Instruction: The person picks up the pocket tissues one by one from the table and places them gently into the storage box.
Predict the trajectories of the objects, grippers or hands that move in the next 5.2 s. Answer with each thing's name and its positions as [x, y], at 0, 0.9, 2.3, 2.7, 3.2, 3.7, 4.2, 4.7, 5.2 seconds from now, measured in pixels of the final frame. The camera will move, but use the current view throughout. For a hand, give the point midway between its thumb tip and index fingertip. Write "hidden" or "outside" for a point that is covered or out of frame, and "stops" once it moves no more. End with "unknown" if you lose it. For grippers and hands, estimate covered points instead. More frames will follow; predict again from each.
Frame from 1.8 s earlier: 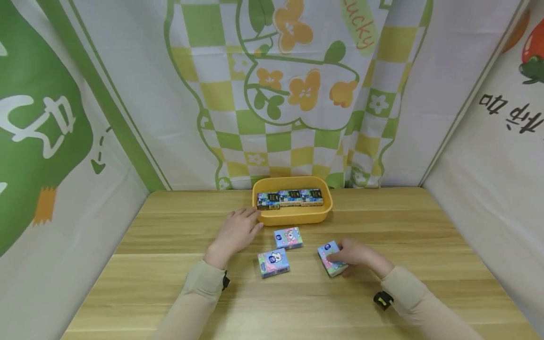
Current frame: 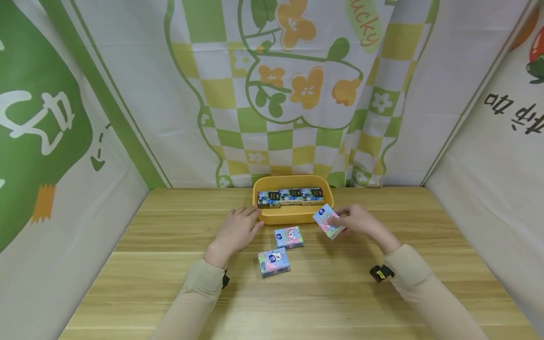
light blue cartoon tissue pack: [329, 221] [320, 207] [301, 199] [294, 199] [291, 200] [287, 203] [286, 205] [284, 207] [280, 207]
right hand: [322, 217] [316, 203] [297, 193] [291, 193] [287, 195] [282, 197] [280, 200] [277, 201] [276, 204]

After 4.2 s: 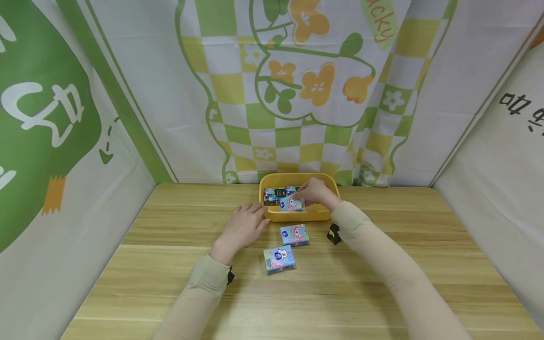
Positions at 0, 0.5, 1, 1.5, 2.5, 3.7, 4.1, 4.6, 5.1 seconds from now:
light blue cartoon tissue pack: [292, 203] [290, 204] [287, 205] [283, 205] [280, 204] stops
right hand: [286, 198] [284, 199] [282, 201] [279, 202] [276, 200] [280, 204] stops

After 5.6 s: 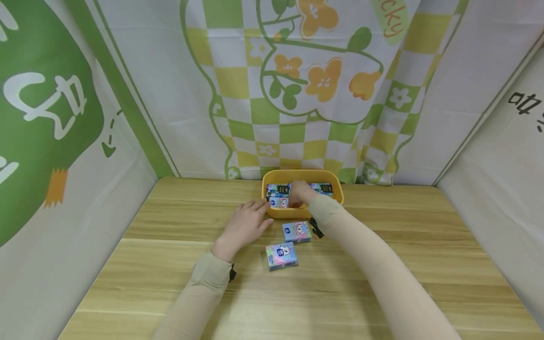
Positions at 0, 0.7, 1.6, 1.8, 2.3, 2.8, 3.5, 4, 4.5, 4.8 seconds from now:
right hand: [282, 205] [281, 205] [283, 199] [283, 199] [284, 198] [289, 201] [297, 212] [300, 222] [298, 227] [297, 231]

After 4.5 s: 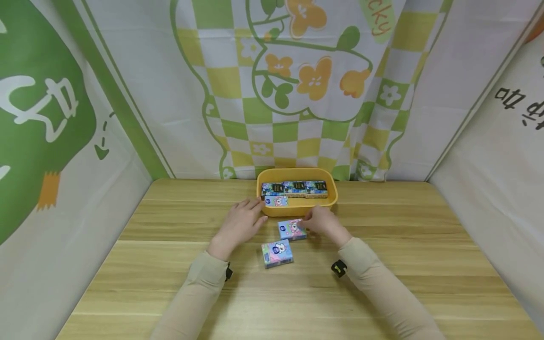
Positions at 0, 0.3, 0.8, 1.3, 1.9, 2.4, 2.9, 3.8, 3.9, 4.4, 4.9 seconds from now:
light blue cartoon tissue pack: [292, 230] [292, 230] [292, 230] [292, 230] [292, 231] [293, 231] [294, 231] [294, 231] [293, 232] [293, 229] [296, 219]

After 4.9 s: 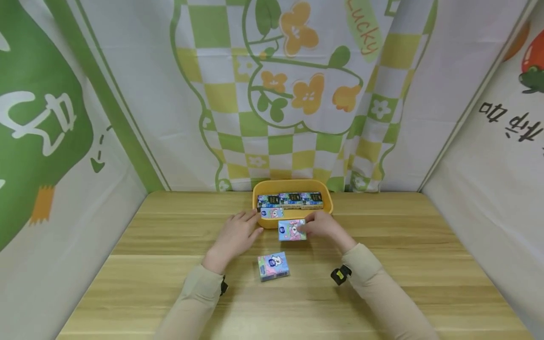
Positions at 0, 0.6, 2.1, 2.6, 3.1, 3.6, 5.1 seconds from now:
light blue cartoon tissue pack: [292, 230] [295, 221] [299, 204] [298, 207] [296, 210] stops
right hand: [295, 228] [295, 217] [298, 202] [297, 205] [297, 208] stops

